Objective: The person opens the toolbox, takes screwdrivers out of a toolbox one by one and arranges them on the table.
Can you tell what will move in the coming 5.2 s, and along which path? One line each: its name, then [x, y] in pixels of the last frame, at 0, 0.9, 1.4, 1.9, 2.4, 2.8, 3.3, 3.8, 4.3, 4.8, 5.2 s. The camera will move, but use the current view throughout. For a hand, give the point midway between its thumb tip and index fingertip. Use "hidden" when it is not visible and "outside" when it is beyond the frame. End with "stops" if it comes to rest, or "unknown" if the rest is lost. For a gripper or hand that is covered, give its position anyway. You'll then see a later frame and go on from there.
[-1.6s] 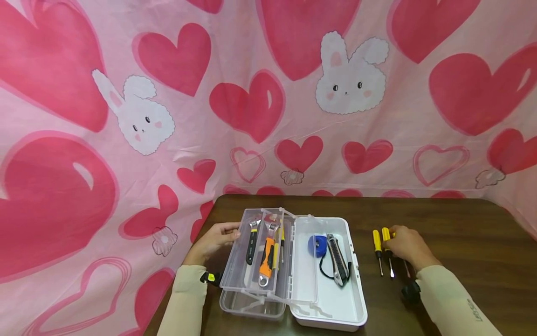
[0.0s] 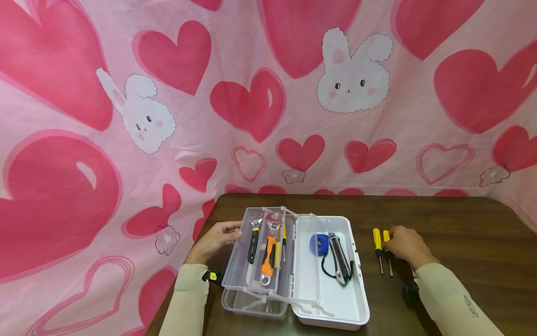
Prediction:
right hand: [391, 244] [392, 243] [398, 241] [399, 238] [395, 232] [394, 229] [388, 225] [383, 224] [374, 220] [368, 219] [364, 218]

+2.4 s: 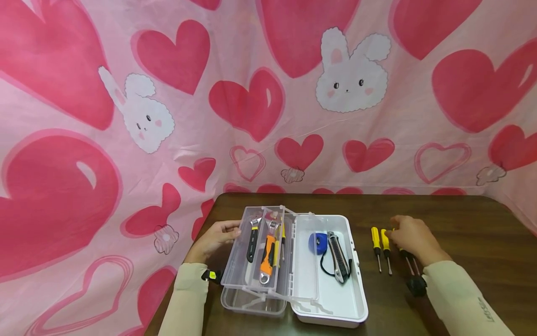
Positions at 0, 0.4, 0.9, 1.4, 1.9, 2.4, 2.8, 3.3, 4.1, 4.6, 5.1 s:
right hand: [393, 230] [392, 228] [386, 224] [382, 222] [372, 219] [366, 218] [362, 216] [357, 216] [351, 220] [343, 222] [335, 223]

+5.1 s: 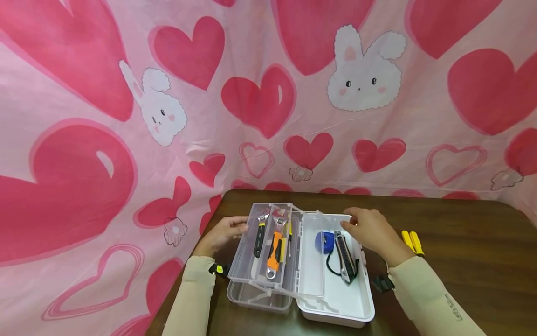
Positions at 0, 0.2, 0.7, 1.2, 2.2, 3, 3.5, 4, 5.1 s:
right hand: [343, 222] [340, 223] [334, 223] [326, 223] [315, 225] [306, 225] [299, 226] [295, 227] [291, 235]

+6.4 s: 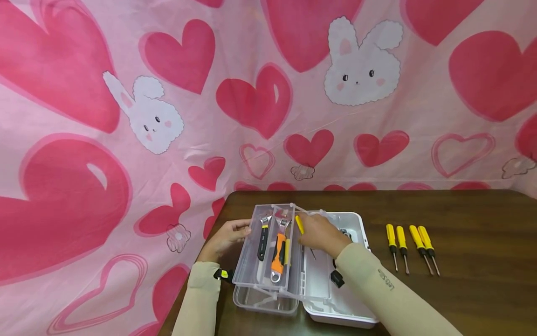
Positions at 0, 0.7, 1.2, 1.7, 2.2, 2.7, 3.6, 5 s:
yellow and black screwdriver: [305, 237] [307, 243] [308, 245] [309, 240] [311, 241] [313, 240] [317, 240] [341, 230]
right hand: [298, 228] [299, 235] [298, 230] [298, 227] [302, 225] [303, 224] [307, 222] [331, 213]

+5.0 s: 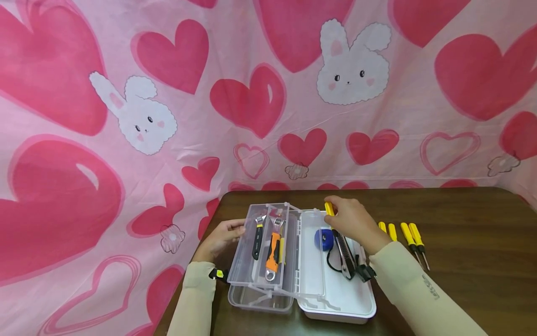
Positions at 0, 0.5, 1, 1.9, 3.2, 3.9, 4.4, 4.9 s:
yellow and black screwdriver: [336, 227] [343, 231] [353, 234] [367, 242] [391, 254] [405, 263] [411, 266] [420, 272]
right hand: [326, 211] [334, 214] [343, 217] [357, 225] [385, 236] [399, 243] [405, 246] [415, 253]

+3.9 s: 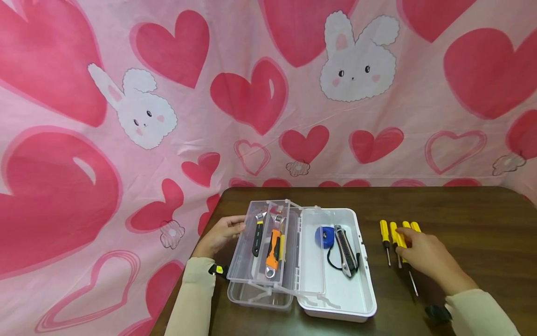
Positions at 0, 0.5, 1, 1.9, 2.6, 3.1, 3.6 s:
yellow and black screwdriver: [406, 261] [413, 265] [422, 271] [432, 278] [443, 265] [444, 265] [441, 261]
right hand: [400, 241] [407, 245] [417, 251] [427, 256] [435, 245] stops

